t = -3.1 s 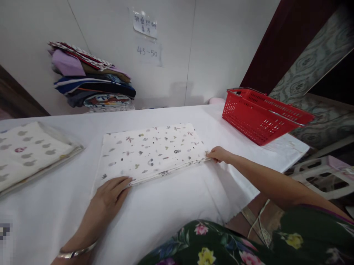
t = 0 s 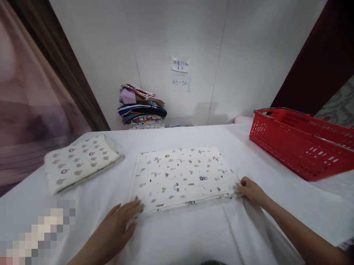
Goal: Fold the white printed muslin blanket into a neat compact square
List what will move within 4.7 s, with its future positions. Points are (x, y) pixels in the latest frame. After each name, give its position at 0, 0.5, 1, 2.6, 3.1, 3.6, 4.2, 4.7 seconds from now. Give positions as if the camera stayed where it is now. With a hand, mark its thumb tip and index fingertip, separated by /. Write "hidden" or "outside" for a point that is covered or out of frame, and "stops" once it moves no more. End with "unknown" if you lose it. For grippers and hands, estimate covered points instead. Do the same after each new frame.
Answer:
white printed muslin blanket: (182, 177) (180, 170) (179, 171) (194, 178) (192, 176) (194, 176) stops
left hand: (133, 219)/(145, 203) (230, 182)/(229, 170) (222, 158)/(217, 149) (150, 155)/(145, 152) (177, 159)/(173, 151) (159, 180)/(157, 169) (123, 218)/(125, 216) (130, 225)/(136, 211)

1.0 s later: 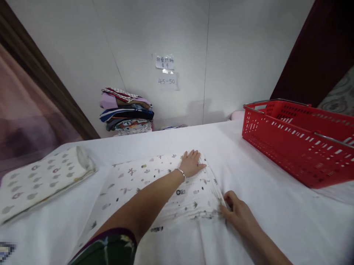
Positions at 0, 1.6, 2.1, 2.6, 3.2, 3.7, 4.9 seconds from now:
white printed muslin blanket: (157, 184) (176, 191) (174, 189) stops
left hand: (206, 166)/(202, 154) (123, 168)/(120, 164) (153, 172)/(153, 161) (127, 202)/(129, 186) (65, 263)/(73, 256) outside/(88, 248) (78, 263)/(84, 254)

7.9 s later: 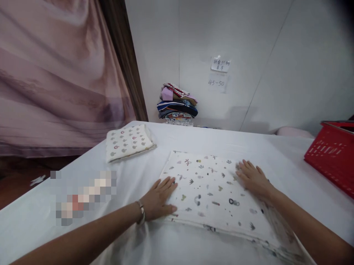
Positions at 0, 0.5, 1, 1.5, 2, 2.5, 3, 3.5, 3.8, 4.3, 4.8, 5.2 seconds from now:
white printed muslin blanket: (215, 194) (213, 194) (213, 192) (211, 187) (211, 187) (216, 196) (217, 193) (216, 192) (217, 195) (219, 198) (218, 199) (218, 200)
left hand: (177, 206)/(178, 184) (192, 163)/(189, 153) (192, 162)/(188, 152) (191, 160)/(187, 150) (183, 182)/(183, 170) (195, 223)/(198, 214) (189, 217)/(201, 210) (186, 217)/(198, 210) (173, 209)/(182, 205) (147, 213)/(164, 198) (166, 216)/(167, 214) (162, 219)/(164, 220)
right hand: (237, 172)/(237, 165) (220, 162)/(221, 156) (218, 167)/(219, 157) (249, 171)/(250, 164) (267, 195)/(267, 185) (238, 242)/(230, 223) (233, 238)/(226, 221) (233, 236)/(225, 224) (230, 237)/(223, 223) (220, 238)/(214, 227) (197, 224)/(195, 223) (198, 227)/(196, 226)

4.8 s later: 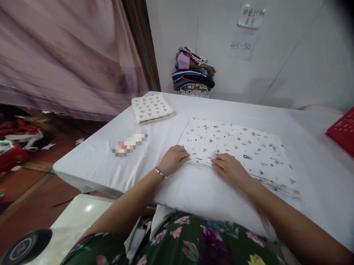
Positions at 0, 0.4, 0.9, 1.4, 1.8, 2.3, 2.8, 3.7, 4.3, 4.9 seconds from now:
left hand: (190, 158)/(190, 158) (188, 158)/(189, 160) (188, 159)/(191, 158) (189, 159)/(190, 158) (173, 154)/(175, 154) (177, 157)/(179, 156) (183, 157)/(184, 157) (192, 159)/(191, 160) (192, 159)/(191, 157) (190, 159)/(192, 156)

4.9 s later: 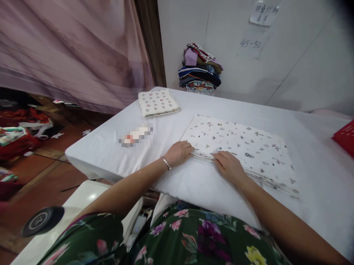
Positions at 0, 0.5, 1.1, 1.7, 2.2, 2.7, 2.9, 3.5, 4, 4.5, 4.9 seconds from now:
white printed muslin blanket: (238, 146) (238, 146) (237, 147) (230, 143) (225, 141) (224, 140) stops
left hand: (193, 154)/(194, 151) (189, 148)/(193, 146) (182, 154)/(190, 151) (201, 160)/(205, 149) stops
right hand: (215, 160)/(212, 157) (217, 158)/(212, 154) (215, 161)/(209, 159) (215, 159)/(211, 155) (263, 178)/(256, 170) (308, 186)/(302, 187) (297, 181)/(297, 188) (288, 179)/(303, 190) (288, 183)/(299, 192) (286, 184)/(300, 193) (284, 184)/(299, 192)

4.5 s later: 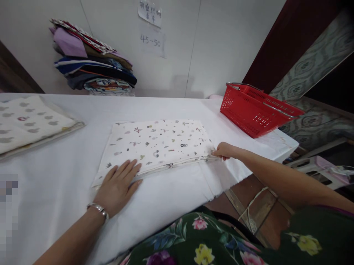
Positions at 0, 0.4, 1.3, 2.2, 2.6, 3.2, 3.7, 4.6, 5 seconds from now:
white printed muslin blanket: (157, 144) (157, 145) (156, 145) (156, 145) (156, 145) (157, 145) (160, 145) (165, 145) (165, 144)
left hand: (140, 181)/(140, 166) (139, 181)/(141, 166) (139, 182)/(141, 166) (139, 182)/(140, 166) (139, 182)/(140, 166) (139, 182)/(141, 167) (140, 183)/(140, 168) (170, 165)/(170, 167) (170, 164)/(170, 167)
right hand: (212, 156)/(219, 157) (211, 156)/(219, 157) (213, 155)/(221, 157) (215, 155)/(221, 156) (213, 156)/(219, 158) (213, 156)/(220, 157) (214, 154)/(221, 155) (197, 158)/(194, 158) (200, 161)/(195, 162)

